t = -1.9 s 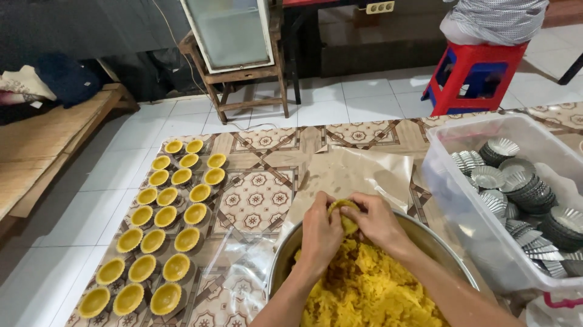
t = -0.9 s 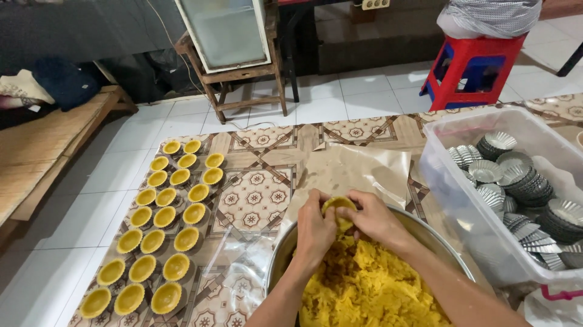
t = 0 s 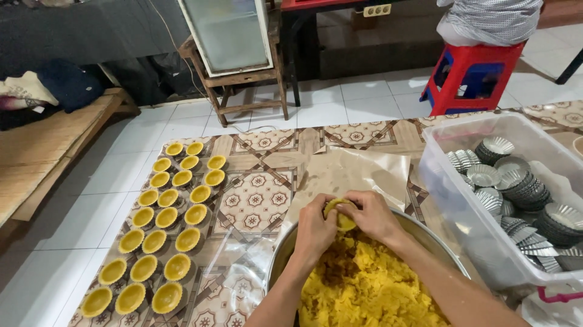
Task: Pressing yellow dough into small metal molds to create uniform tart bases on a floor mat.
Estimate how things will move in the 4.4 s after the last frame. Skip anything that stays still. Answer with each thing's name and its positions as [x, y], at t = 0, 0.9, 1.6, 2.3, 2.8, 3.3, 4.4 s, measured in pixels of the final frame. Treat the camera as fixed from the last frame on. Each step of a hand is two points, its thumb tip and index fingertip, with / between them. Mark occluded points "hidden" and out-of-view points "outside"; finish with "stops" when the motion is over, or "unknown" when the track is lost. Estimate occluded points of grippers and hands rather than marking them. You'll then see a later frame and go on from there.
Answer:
left hand: [336, 212]/[339, 203] [332, 213]/[342, 205] [332, 212]/[334, 208] [329, 215]/[340, 205] [335, 219]/[338, 209] [331, 218]/[337, 210] [330, 211]/[329, 211]

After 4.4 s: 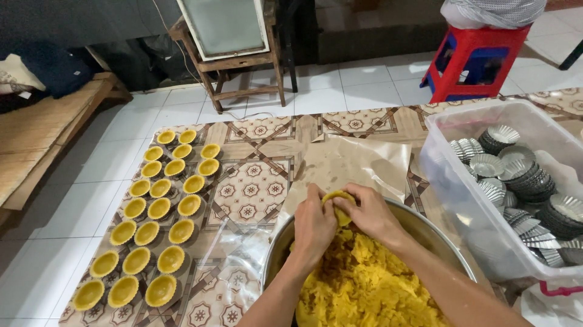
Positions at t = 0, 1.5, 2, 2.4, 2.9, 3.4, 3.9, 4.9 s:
left hand: [328, 202]/[327, 203] [328, 198]/[331, 197] [331, 197]/[334, 195] [357, 215]/[328, 182] [347, 226]/[333, 192] [338, 225]/[332, 187] [343, 226]/[332, 191] [352, 226]/[337, 191]
right hand: [335, 201]/[337, 205] [337, 198]/[337, 206] [337, 196]/[336, 201] [340, 192]/[343, 196] [346, 186]/[341, 198] [353, 185]/[344, 193] [341, 194]/[343, 203] [341, 198]/[344, 206]

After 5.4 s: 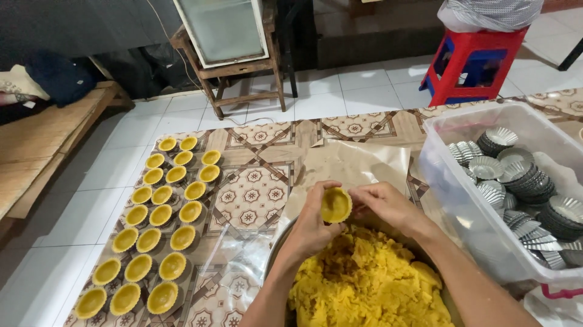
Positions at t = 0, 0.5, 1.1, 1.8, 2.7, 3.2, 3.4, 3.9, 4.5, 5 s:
left hand: [342, 223]/[340, 183] [353, 226]/[335, 189] [337, 226]/[336, 185] [349, 227]/[341, 184] [328, 202]/[337, 191] [331, 209]/[333, 197] [331, 208]/[337, 194] [331, 209]/[339, 196] [330, 207]/[334, 197] [328, 208]/[329, 197]
right hand: [352, 193]/[339, 204] [339, 201]/[337, 197] [349, 190]/[346, 196] [343, 198]/[340, 202] [333, 202]/[336, 206] [331, 203]/[334, 207] [336, 203]/[338, 204] [331, 205]/[335, 205] [332, 208]/[334, 207] [331, 211]/[335, 209]

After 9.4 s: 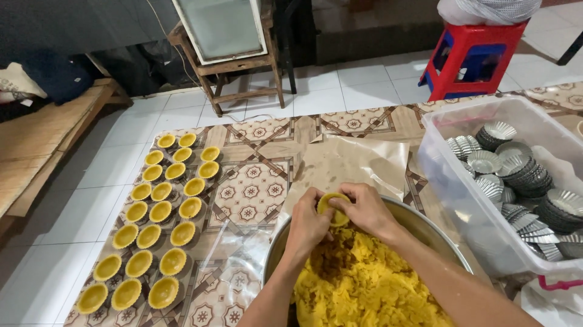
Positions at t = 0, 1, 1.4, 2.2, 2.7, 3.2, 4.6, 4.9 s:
small fluted metal tart mold lined with yellow dough: [334, 210] [336, 209] [334, 208] [332, 202] [336, 209] [333, 202] [328, 183] [325, 188]
left hand: [331, 208]/[331, 204] [330, 203]/[332, 198] [327, 199]/[331, 198] [348, 220]/[324, 186] [339, 228]/[330, 184] [342, 221]/[328, 178] [316, 173]/[330, 165] [303, 174]/[330, 168]
right hand: [331, 203]/[335, 207] [333, 200]/[332, 205] [334, 202]/[331, 206] [327, 206]/[333, 200] [340, 192]/[338, 192] [351, 188]/[351, 204] [332, 195]/[342, 194] [332, 194]/[346, 189]

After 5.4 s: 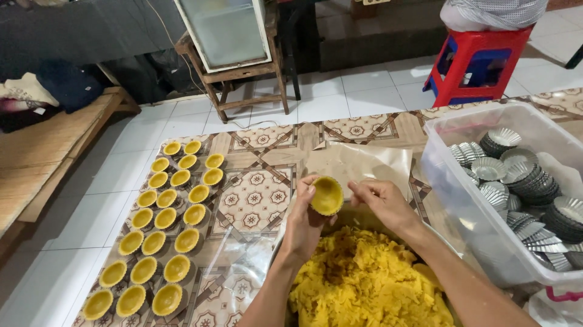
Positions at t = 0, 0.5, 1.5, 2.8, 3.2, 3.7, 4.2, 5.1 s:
small fluted metal tart mold lined with yellow dough: [325, 196] [330, 200] [341, 214] [340, 218] [339, 217] [339, 219] stops
left hand: [311, 182]/[325, 178] [311, 183]/[331, 184] [332, 211]/[339, 203] [331, 219]/[336, 206] [333, 217]/[334, 205] [335, 217]/[337, 211] [330, 215]/[333, 211] [327, 213]/[331, 210]
right hand: [350, 187]/[349, 205] [348, 185]/[346, 190] [337, 210]/[340, 209] [333, 216]/[334, 214] [334, 214]/[336, 215] [333, 213]/[335, 215] [336, 214]/[338, 219] [329, 217]/[336, 217]

